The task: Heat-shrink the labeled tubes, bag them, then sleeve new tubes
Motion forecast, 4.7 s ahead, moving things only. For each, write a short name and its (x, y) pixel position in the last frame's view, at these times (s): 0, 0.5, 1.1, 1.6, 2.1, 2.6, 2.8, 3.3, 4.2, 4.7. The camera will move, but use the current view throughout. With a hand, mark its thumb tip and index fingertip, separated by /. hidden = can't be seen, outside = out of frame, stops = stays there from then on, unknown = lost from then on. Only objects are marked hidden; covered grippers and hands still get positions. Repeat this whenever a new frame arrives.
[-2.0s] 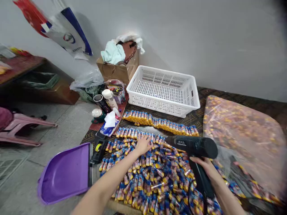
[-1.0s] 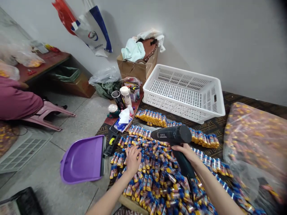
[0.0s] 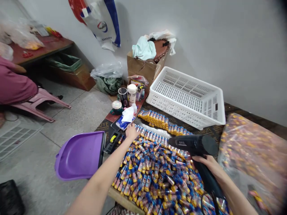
black heat gun: (196, 147) (165, 132) (196, 147) (190, 144) (236, 174) (206, 154) (194, 148) (177, 137) (197, 146) (168, 129)
left hand: (139, 131)/(135, 126) (141, 150)/(136, 141) (135, 141)/(137, 139) (137, 133)/(141, 132) (171, 149)/(170, 144) (161, 146)/(160, 141) (163, 160)/(164, 156) (134, 156)/(137, 154) (144, 134)/(139, 126) (147, 148)/(146, 139)
right hand: (192, 154)/(189, 152) (162, 142)/(161, 141) (192, 156)/(188, 156) (188, 152)/(182, 148) (228, 179)/(221, 177) (201, 162)/(197, 161) (192, 159)/(188, 157) (174, 147)/(171, 148) (192, 154)/(190, 157) (166, 139)/(164, 138)

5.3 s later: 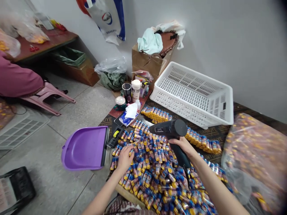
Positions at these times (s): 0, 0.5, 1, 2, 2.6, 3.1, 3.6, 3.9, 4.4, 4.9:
black heat gun: (171, 130) (204, 151) (252, 186) hidden outside outside (267, 192) outside outside outside
left hand: (132, 152)/(135, 149) (126, 162)/(127, 159) (133, 169)/(132, 164) (204, 213)/(198, 203) (234, 189)/(233, 179) (206, 155)/(203, 152) (180, 148)/(179, 145) (209, 161)/(211, 160) (231, 197)/(228, 195) (209, 170)/(203, 161)
right hand: (169, 141)/(167, 140) (200, 162)/(197, 164) (249, 200)/(241, 197) unknown

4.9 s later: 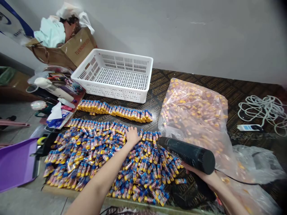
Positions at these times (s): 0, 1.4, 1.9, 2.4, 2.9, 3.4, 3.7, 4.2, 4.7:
black heat gun: (189, 155) (162, 145) (135, 135) (188, 152) (171, 156) (207, 179) (172, 162) (128, 141) (82, 132)
left hand: (140, 136)/(136, 131) (125, 129)/(123, 124) (105, 145)/(103, 137) (129, 133)/(131, 131) (115, 148)/(118, 146) (148, 153)/(146, 144) (133, 168)/(135, 160) (79, 190)/(84, 185) (40, 183)/(48, 177)
right hand: (183, 164)/(188, 172) (158, 153)/(159, 146) (132, 145)/(134, 136) (183, 160)/(188, 168) (169, 167)/(169, 159) (198, 190)/(201, 192) (167, 174)/(167, 170) (121, 154)/(125, 152) (77, 146)/(82, 147)

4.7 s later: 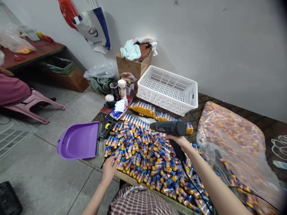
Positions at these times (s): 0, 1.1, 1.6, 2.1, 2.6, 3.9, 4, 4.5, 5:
black heat gun: (171, 128) outside (250, 214) (252, 145) (236, 129) (164, 98) (162, 98) (141, 91) (164, 92)
left hand: (117, 160)/(118, 158) (143, 188)/(141, 184) outside/(149, 210) (145, 211)/(140, 203) (134, 189)/(131, 184) (119, 167)/(118, 166) (119, 167)/(118, 166) (115, 164)/(115, 164) (120, 160)/(119, 160)
right hand: (166, 138)/(167, 139) outside outside (242, 149)/(241, 149) (228, 135)/(229, 136) (160, 105)/(161, 105) (158, 105)/(159, 105) (140, 99)/(141, 98) (161, 101)/(162, 99)

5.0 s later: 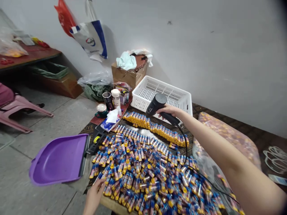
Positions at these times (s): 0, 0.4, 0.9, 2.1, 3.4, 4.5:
black heat gun: (158, 105) (177, 115) (222, 135) (245, 159) (218, 143) (227, 147)
left hand: (107, 183)/(106, 182) (111, 199)/(109, 195) (138, 208)/(134, 203) (191, 144)/(189, 138) (161, 134)/(160, 131) (172, 134)/(170, 136)
right hand: (155, 114)/(157, 112) (174, 123)/(176, 122) (220, 144)/(220, 142) (240, 163)/(236, 165) (219, 151)/(214, 152) (226, 153)/(222, 154)

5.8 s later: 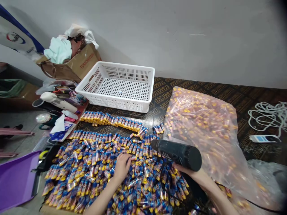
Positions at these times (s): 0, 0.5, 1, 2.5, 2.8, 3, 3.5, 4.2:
black heat gun: (179, 155) (182, 137) (182, 143) (173, 153) (167, 145) (150, 131) (121, 126) (134, 116)
left hand: (131, 158)/(133, 157) (137, 137)/(138, 134) (138, 142)/(140, 133) (129, 124)/(124, 117) (131, 127)/(126, 120) (122, 132)/(119, 126) (103, 144)/(99, 139) (105, 129)/(107, 127)
right hand: (175, 165)/(174, 162) (177, 147)/(180, 152) (176, 151)/(181, 160) (168, 163)/(167, 160) (163, 154)/(166, 159) (146, 140)/(148, 140) (119, 138)/(121, 135) (132, 127)/(134, 126)

